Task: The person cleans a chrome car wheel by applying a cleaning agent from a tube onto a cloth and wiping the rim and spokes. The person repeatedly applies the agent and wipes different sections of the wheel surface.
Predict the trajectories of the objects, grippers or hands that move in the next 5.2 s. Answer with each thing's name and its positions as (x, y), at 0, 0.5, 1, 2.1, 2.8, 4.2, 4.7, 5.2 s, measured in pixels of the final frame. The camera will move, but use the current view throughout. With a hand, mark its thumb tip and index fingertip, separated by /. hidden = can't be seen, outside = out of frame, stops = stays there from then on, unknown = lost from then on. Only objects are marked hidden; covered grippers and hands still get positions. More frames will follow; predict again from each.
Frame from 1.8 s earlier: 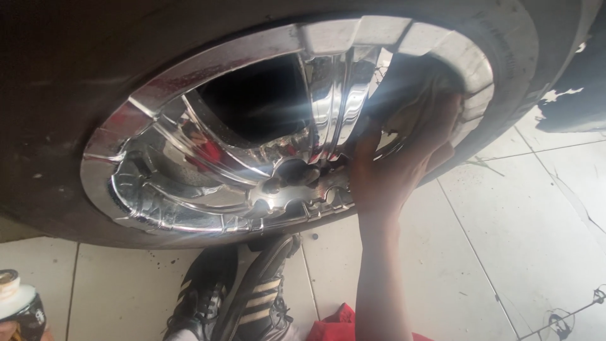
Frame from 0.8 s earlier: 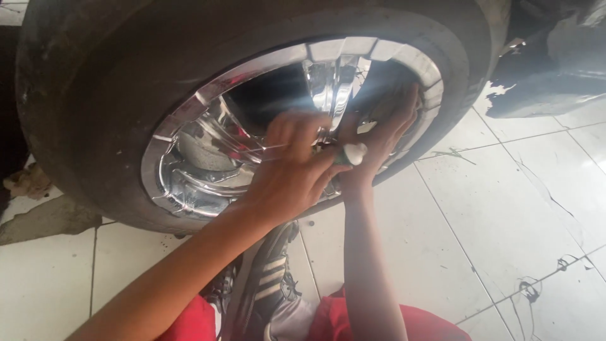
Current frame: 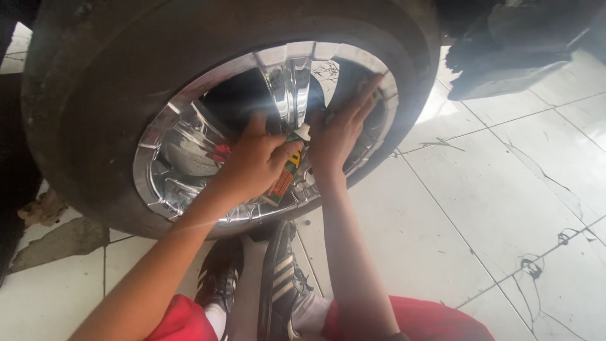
green polish tube: (288, 169) (285, 168) (283, 176) (286, 178) (293, 173) (296, 163) (298, 163) (301, 170)
grey-green polishing cloth: (356, 95) (362, 94) (362, 99) (354, 101) (350, 107) (351, 107) (358, 104) (358, 104)
right hand: (324, 113)/(383, 75) (325, 110)/(361, 81) (324, 118)/(337, 99) (318, 123)/(332, 103) (315, 128)/(325, 111) (324, 153)/(331, 109) (317, 141)/(339, 100) (318, 140)/(337, 115)

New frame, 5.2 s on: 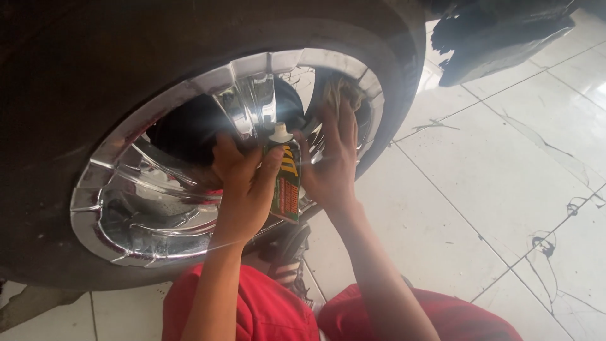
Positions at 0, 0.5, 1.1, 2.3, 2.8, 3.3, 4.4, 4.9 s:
green polish tube: (287, 180) (280, 190) (279, 183) (288, 185) (278, 184) (283, 181) (264, 182) (247, 188)
grey-green polishing cloth: (341, 95) (345, 112) (344, 110) (327, 152) (333, 139) (341, 116) (314, 129) (306, 129)
left hand: (280, 156)/(281, 149) (272, 166)/(278, 160) (274, 161)/(274, 152) (280, 163)/(282, 160) (270, 164)/(274, 153) (276, 162)/(276, 151) (259, 158)/(257, 156) (249, 159)/(252, 149)
right hand: (303, 142)/(318, 111) (303, 151)/(336, 113) (297, 155)/(342, 105) (310, 171)/(357, 149) (314, 156)/(363, 128) (317, 144)/(366, 113) (278, 155)/(330, 116) (269, 156)/(305, 110)

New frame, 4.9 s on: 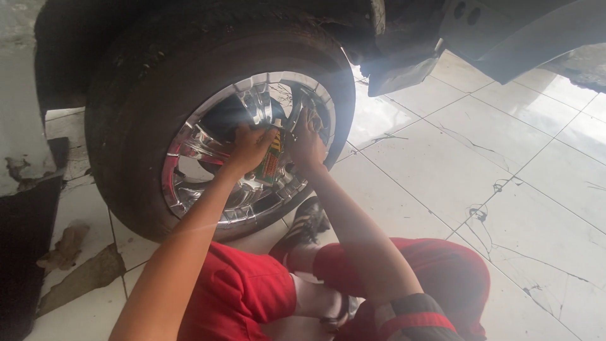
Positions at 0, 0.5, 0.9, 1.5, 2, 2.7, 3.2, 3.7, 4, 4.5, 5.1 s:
green polish tube: (272, 156) (266, 160) (255, 159) (292, 199) (285, 195) (325, 184) (325, 178) (322, 168) (322, 170) (324, 166) (330, 162)
grey-green polishing cloth: (309, 116) (308, 122) (313, 118) (324, 151) (337, 145) (339, 109) (342, 107) (346, 108) (344, 104) stops
left hand: (275, 133)/(274, 132) (272, 135)/(271, 138) (264, 130)/(261, 143) (289, 181)/(289, 179) (285, 173)/(287, 176) (316, 166)/(327, 175) (325, 160)/(331, 165) (319, 148)/(325, 156) (316, 152)/(324, 160) (319, 147)/(326, 153) (325, 144)/(333, 152)
right hand: (286, 134)/(308, 104) (285, 134)/(310, 107) (283, 136)/(309, 101) (325, 184)/(322, 146) (330, 176)/(341, 135) (338, 143)/(342, 102) (333, 134)/(342, 98) (337, 139)/(347, 100) (339, 145)/(341, 100) (334, 148)/(338, 106) (335, 140)/(334, 101)

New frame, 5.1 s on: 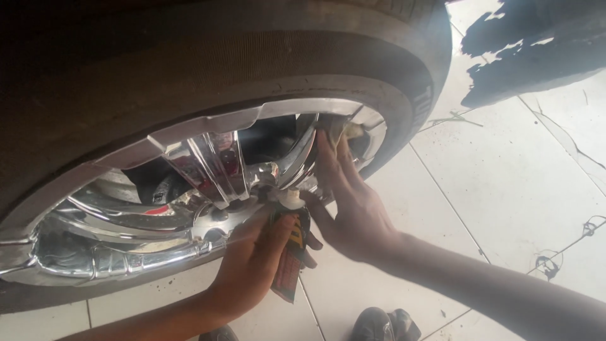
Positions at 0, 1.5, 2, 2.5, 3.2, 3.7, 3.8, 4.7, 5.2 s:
grey-green polishing cloth: (338, 134) (346, 139) (334, 147) (345, 144) (334, 155) (333, 179) (336, 176) (342, 152) (350, 141)
left hand: (288, 220)/(305, 221) (289, 221)/(305, 227) (290, 225)/(309, 231) (293, 224)/(310, 233) (296, 222)/(311, 232) (298, 226)/(315, 234) (295, 226)/(313, 233) stops
right hand: (313, 198)/(325, 130) (314, 200)/(342, 133) (324, 186)/(354, 122) (325, 189)/(353, 129) (322, 212)/(346, 132) (316, 227)/(343, 147) (320, 227)/(350, 155) (319, 218)/(349, 140) (328, 202)/(347, 130)

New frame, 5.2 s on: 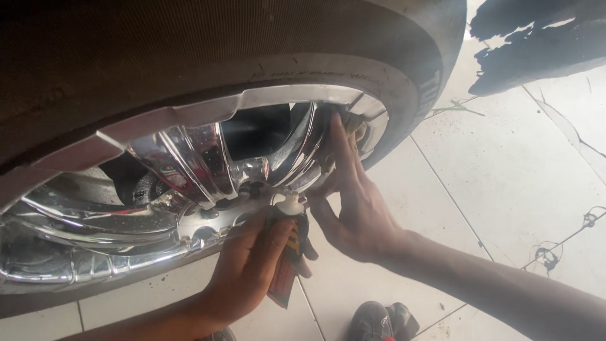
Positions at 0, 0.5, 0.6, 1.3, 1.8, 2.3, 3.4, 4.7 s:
green polish tube: (288, 258) (287, 258) (289, 260) (293, 268) (285, 270) (272, 273) (286, 268) (291, 268)
grey-green polishing cloth: (345, 133) (345, 133) (345, 132) (301, 188) (326, 172) (348, 151) (327, 219) (334, 231)
left hand: (286, 226)/(303, 229) (285, 226)/(302, 228) (287, 227)/(304, 230) (290, 240)/(307, 241) (284, 242)/(299, 244) (272, 263)/(283, 271) (296, 273)/(300, 268) (296, 282)/(287, 279)
right hand: (321, 199)/(342, 121) (322, 202)/(339, 122) (321, 202)/(337, 119) (307, 246)/(324, 162) (332, 210)/(357, 145) (304, 225)/(340, 162) (346, 230)/(355, 189) (343, 263)/(375, 208)

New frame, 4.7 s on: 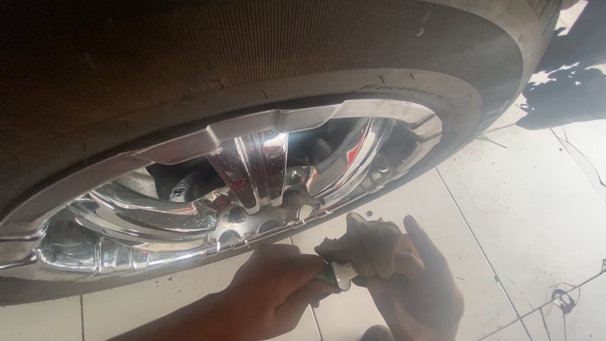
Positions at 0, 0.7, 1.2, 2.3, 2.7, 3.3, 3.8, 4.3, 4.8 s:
green polish tube: (325, 278) (326, 267) (330, 266) (329, 268) (322, 275) (325, 278) (332, 274) (328, 280) (328, 280)
grey-green polishing cloth: (364, 246) (367, 242) (365, 242) (360, 243) (361, 243) (384, 233) (366, 241) (366, 249) (362, 253)
left hand: (329, 294)/(320, 290) (331, 282)/(339, 268) (328, 284)/(336, 270) (338, 288)/(345, 264) (339, 297)/(348, 259) (341, 298)/(356, 276) (336, 284)/(338, 291) (327, 291)/(326, 295) (327, 296)/(333, 284)
right hand: (371, 279)/(408, 228) (407, 250)/(403, 217) (369, 271)/(402, 218) (364, 276)/(392, 221) (361, 274)/(390, 222) (386, 252)/(424, 214) (374, 270)/(405, 221) (367, 281)/(403, 237) (361, 286)/(400, 238)

